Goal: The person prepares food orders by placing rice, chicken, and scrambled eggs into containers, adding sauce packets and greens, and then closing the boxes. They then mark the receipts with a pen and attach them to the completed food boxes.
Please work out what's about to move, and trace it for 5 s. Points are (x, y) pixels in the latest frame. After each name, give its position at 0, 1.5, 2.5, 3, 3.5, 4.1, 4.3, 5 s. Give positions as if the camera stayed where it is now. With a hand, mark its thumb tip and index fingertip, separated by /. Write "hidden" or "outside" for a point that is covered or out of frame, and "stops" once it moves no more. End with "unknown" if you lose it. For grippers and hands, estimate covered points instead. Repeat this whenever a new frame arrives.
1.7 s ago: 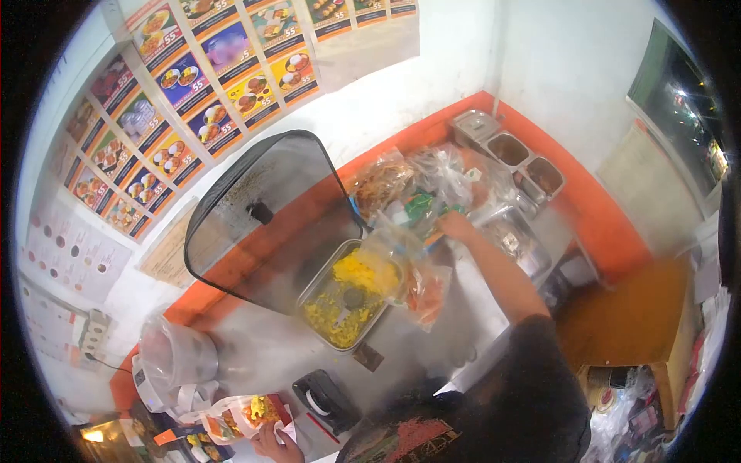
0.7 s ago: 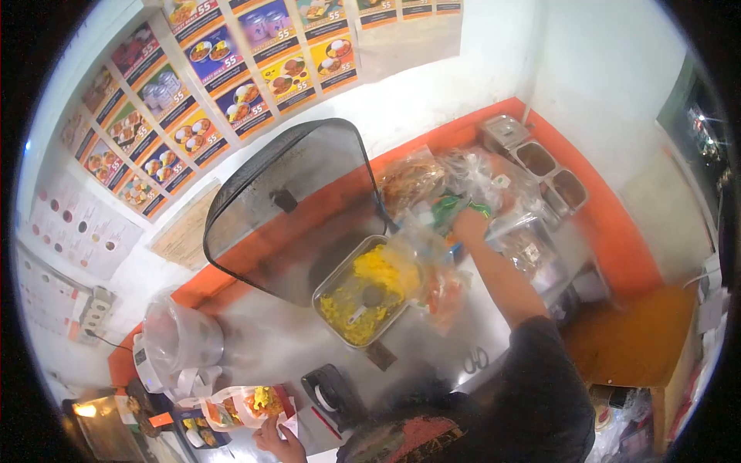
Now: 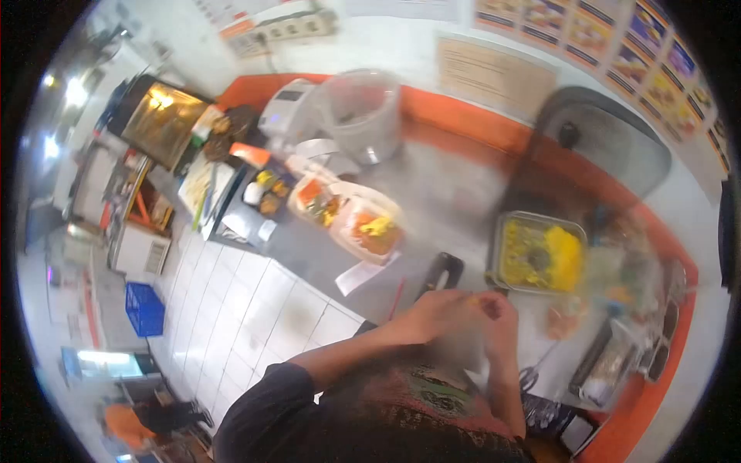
cream and red paper food box: (370, 231) (373, 245) (368, 249) (371, 251) (380, 253) (380, 249) (380, 247) (377, 238)
left hand: (462, 319)/(465, 295) (337, 244)/(339, 233) (334, 256)/(344, 232) (337, 264)/(344, 249) (357, 263)/(377, 249) (355, 263)/(380, 242) (356, 261)/(376, 234) (365, 256)/(371, 223)
right hand: (475, 309)/(480, 294) (385, 261)/(392, 261) (368, 282)/(390, 256) (378, 283)/(384, 266) (430, 313)/(444, 315) (415, 333)/(414, 333) (380, 295)/(382, 297) (381, 274)/(389, 279)

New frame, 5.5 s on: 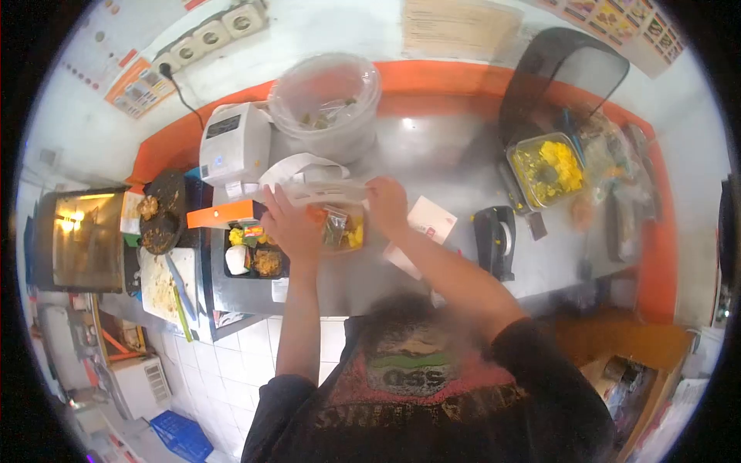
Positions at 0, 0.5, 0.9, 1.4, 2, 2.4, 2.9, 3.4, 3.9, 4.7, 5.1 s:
cream and red paper food box: (333, 225) (363, 205) (367, 211) (366, 213) (361, 212) (360, 208) (363, 206) (370, 199) (369, 200) (415, 232) (418, 250)
left hand: (302, 209)/(293, 195) (329, 228)/(324, 224) (331, 235)/(325, 226) (347, 244)/(330, 217) (343, 247)/(336, 228) (343, 241)/(335, 224) (346, 243)/(345, 228) (379, 221)/(368, 188) (379, 222)/(377, 193) (423, 262)/(411, 214) (427, 268)/(409, 223)
right hand: (372, 193)/(369, 185) (390, 196)/(395, 195) (391, 201)/(395, 196) (396, 227)/(388, 190) (396, 223)/(387, 201) (395, 222)/(388, 200) (397, 216)/(390, 202) (400, 209)/(396, 201) (511, 261)/(518, 256) (454, 269)/(456, 267) (441, 261)/(454, 268)

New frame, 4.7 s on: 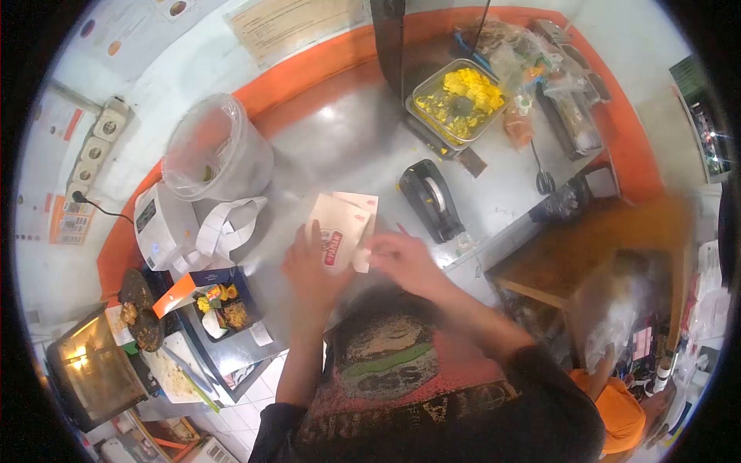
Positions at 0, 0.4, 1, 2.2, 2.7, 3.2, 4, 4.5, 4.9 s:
cream and red paper food box: (336, 233) (349, 248) (349, 236) stops
white paper receipt: hidden hidden (389, 262) (292, 307) (294, 309) (297, 307) (274, 280) (341, 267) (341, 252)
red pen: (404, 231) (411, 241) (423, 257) (305, 308) (300, 315) (303, 311) (277, 294) stops
left hand: (349, 262)/(311, 224) (354, 266)/(318, 231) (395, 290)/(386, 272) (305, 318)/(288, 306) (316, 323)/(283, 302) (317, 324)/(280, 301) (274, 285)/(266, 273) (330, 287)/(338, 247) (318, 290)/(328, 263)
right hand: (377, 258)/(380, 254) (370, 251)/(388, 251) (424, 266)/(428, 267) (308, 306)/(301, 303) (308, 313)/(305, 309) (316, 308)/(318, 306) (452, 215)/(458, 210) (459, 245)/(459, 246) (423, 251)/(424, 250)

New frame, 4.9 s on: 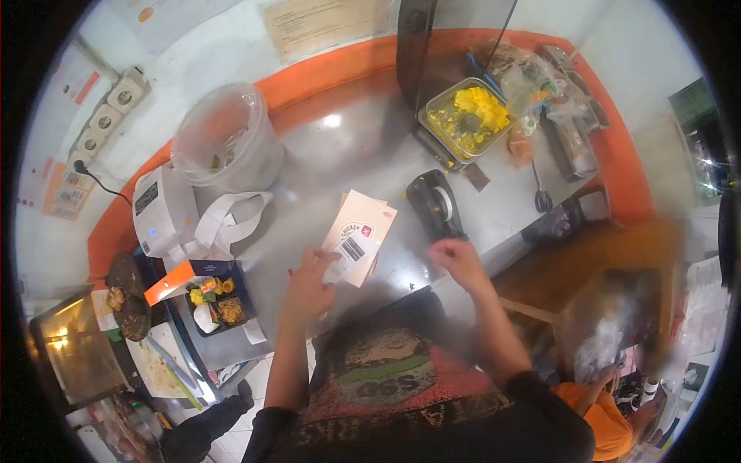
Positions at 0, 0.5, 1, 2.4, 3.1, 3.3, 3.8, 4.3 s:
cream and red paper food box: (346, 201) (346, 201) (352, 247) (588, 334) (591, 325) (591, 325) (591, 325) hidden
cream and red paper food box: (359, 237) (356, 237) (352, 234) (588, 326) (586, 321) (586, 321) (586, 321) hidden
white paper receipt: (351, 250) (351, 249) (349, 239) (586, 324) (585, 334) (585, 334) hidden hidden
red pen: (291, 274) (291, 274) (291, 274) (291, 274) (291, 274) (291, 274) (274, 299) (235, 340)
left hand: (326, 287)/(338, 260) (327, 283)/(336, 259) (338, 245)/(329, 228) (501, 323)/(505, 295) (202, 339)/(196, 338) (199, 332)/(194, 326) (251, 350)/(246, 340) (254, 351)/(249, 340)
right hand: (431, 255)/(431, 255) (371, 231)/(378, 212) (360, 239)/(365, 219) (602, 320)/(596, 314) (549, 293)/(552, 285) (318, 329)/(313, 319) (291, 304)/(298, 303) (252, 336)/(250, 332)

